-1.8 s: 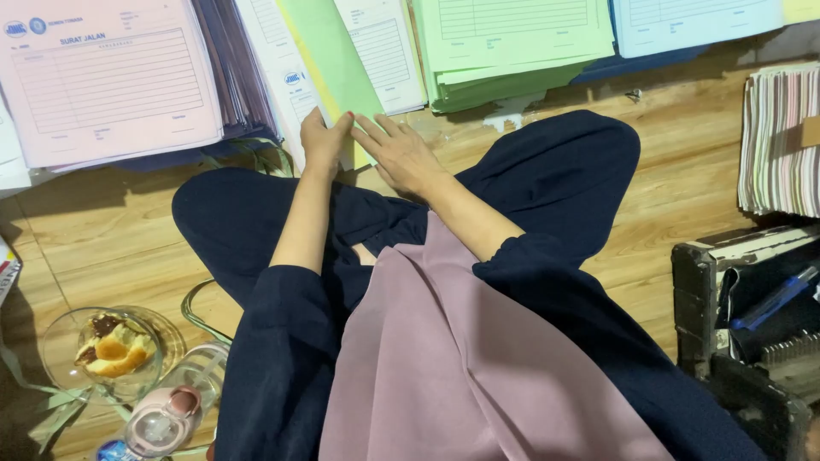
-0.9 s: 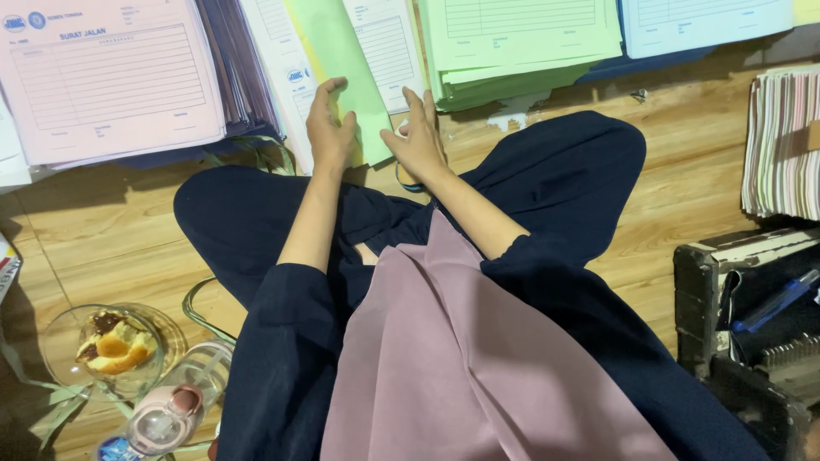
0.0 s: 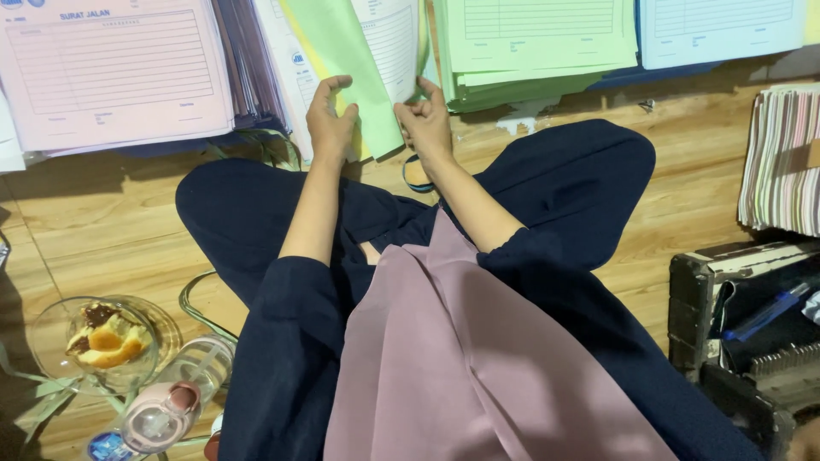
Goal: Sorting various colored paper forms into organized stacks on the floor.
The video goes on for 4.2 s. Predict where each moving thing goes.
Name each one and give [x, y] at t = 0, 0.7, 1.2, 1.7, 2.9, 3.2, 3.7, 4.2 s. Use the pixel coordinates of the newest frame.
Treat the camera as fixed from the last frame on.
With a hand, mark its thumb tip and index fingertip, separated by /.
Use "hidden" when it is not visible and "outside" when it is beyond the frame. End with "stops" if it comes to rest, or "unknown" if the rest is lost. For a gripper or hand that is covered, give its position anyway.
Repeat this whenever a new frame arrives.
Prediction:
set of white, pink, yellow and green forms: [328, 45] [316, 47] [302, 47] [315, 45] [312, 45] [307, 32] [280, 3] outside
white form sheet: [391, 36] hidden hidden hidden [370, 106] [373, 112] outside outside
pink form sheet: hidden [353, 48] [343, 45] [363, 49] [359, 45] [352, 31] outside outside
left hand: [351, 113]/[346, 83] [347, 107]/[355, 94] [343, 87]/[349, 95] [354, 96]/[359, 99] [361, 96]/[363, 103] [368, 108]/[354, 109] [351, 106]/[342, 109] [349, 102]/[343, 109]
right hand: [398, 109]/[420, 80] [379, 120]/[381, 120] [371, 127]/[378, 121] [372, 123]/[377, 108] [378, 115]/[370, 96] [390, 111]/[380, 103] [407, 100]/[407, 93] [368, 132]/[400, 90]

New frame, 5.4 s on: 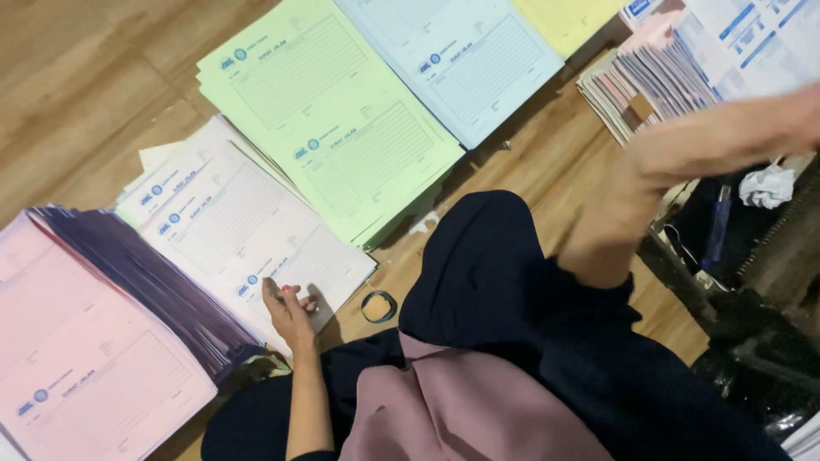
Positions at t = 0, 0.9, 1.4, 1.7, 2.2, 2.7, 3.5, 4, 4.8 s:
set of white, pink, yellow and green forms: [254, 246] [257, 247] [257, 247] [257, 247] [262, 238] [247, 237] [239, 238] stops
left hand: [287, 290]/[265, 280] [294, 286]/[276, 281] [296, 288]/[276, 282] [297, 288]/[275, 282] [345, 294]/[305, 270] [320, 294]/[315, 287] [296, 296]/[289, 301] [303, 288]/[287, 294] [304, 292]/[285, 293]
right hand: [640, 41]/outside [364, 187]/[368, 137] unknown

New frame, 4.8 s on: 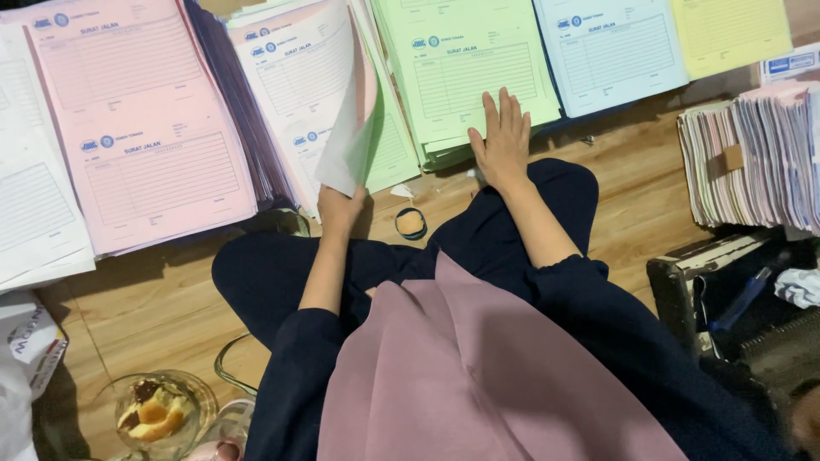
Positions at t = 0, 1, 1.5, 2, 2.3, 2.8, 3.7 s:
set of white, pink, yellow and green forms: [314, 109] [333, 99] [333, 99] [333, 99] [333, 99] [333, 99] [313, 102]
left hand: [358, 184]/[338, 178] [187, 148]/[135, 97] [64, 188]/outside unknown
right hand: [470, 127]/[486, 95] [544, 140]/[581, 97] [557, 133]/[594, 94] [551, 129]/[590, 90] [552, 124]/[593, 86] [541, 123]/[581, 85] [525, 133]/[525, 114]

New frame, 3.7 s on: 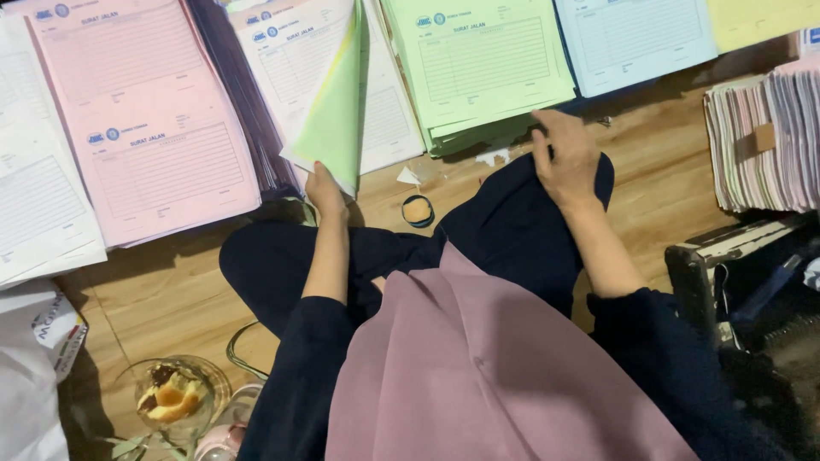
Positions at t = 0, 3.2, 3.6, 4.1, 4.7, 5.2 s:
set of white, pink, yellow and green forms: [314, 100] [763, 17] [490, 53] [476, 49] [457, 45] [449, 44]
left hand: [321, 162]/[322, 163] [359, 189]/[344, 168] [527, 164]/[502, 107] [466, 109]/[459, 106] [477, 144]/[481, 128] [479, 141]/[479, 124]
right hand: [529, 133]/[530, 113] [773, 8]/outside [492, 132]/[506, 131] [469, 154]/[487, 138] [550, 141]/[509, 131] [538, 125]/[520, 123]

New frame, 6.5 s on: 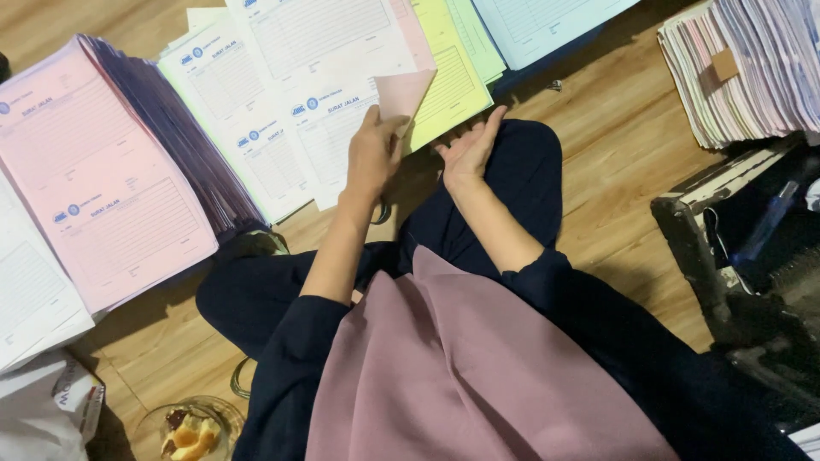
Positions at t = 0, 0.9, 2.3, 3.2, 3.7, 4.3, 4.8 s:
set of white, pink, yellow and green forms: [352, 72] [351, 73] [352, 72] [359, 65] [360, 64] [360, 63] [362, 54]
left hand: [397, 140]/[408, 125] [397, 145]/[407, 126] [422, 125]/[418, 120] [357, 118]/[357, 115] [378, 116]/[380, 114] [384, 117]/[383, 114] [372, 110]/[370, 106]
right hand: [508, 102]/[474, 99] [510, 92]/[469, 92] [439, 105]/[454, 104] [471, 102]/[468, 119] [471, 103]/[471, 114] [471, 100]/[464, 108] [447, 100]/[448, 111]

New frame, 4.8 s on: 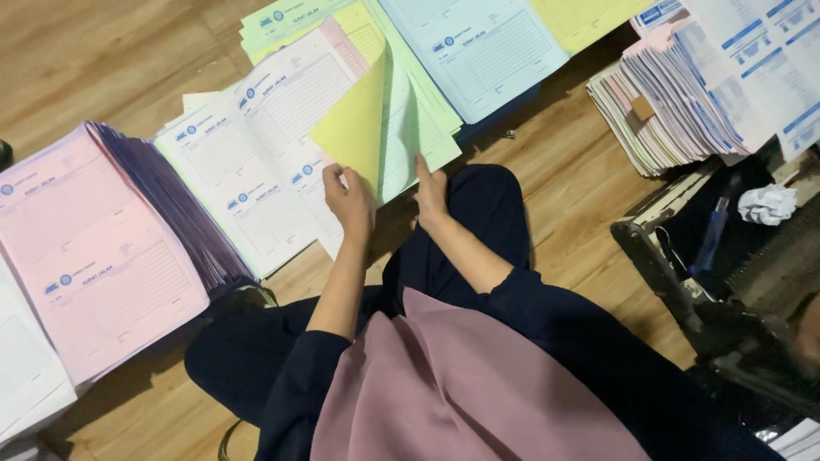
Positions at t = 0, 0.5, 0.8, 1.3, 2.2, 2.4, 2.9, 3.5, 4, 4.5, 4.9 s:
set of white, pink, yellow and green forms: [338, 125] [335, 125] [336, 126] [332, 126] [331, 127] [330, 127] [332, 125] [343, 135] [349, 136] [255, 167] [268, 207]
left hand: [349, 170]/[347, 167] [338, 176]/[343, 171] [337, 176]/[344, 173] [330, 175]/[339, 175] [331, 174]/[336, 176] [330, 175]/[337, 177] [331, 173]/[337, 175] [376, 174]/[374, 168] [308, 192]/[298, 196] [243, 234]/[198, 225] [255, 224]/[220, 216]
right hand: [414, 158]/[416, 167] [428, 157]/[429, 161] [430, 155]/[434, 160] [431, 157]/[433, 161] [398, 160]/[421, 162] [394, 158]/[416, 162] [390, 154]/[414, 161] [469, 89]/[435, 117] [411, 138]/[416, 116] [345, 191]/[349, 167] [315, 209]/[310, 196]

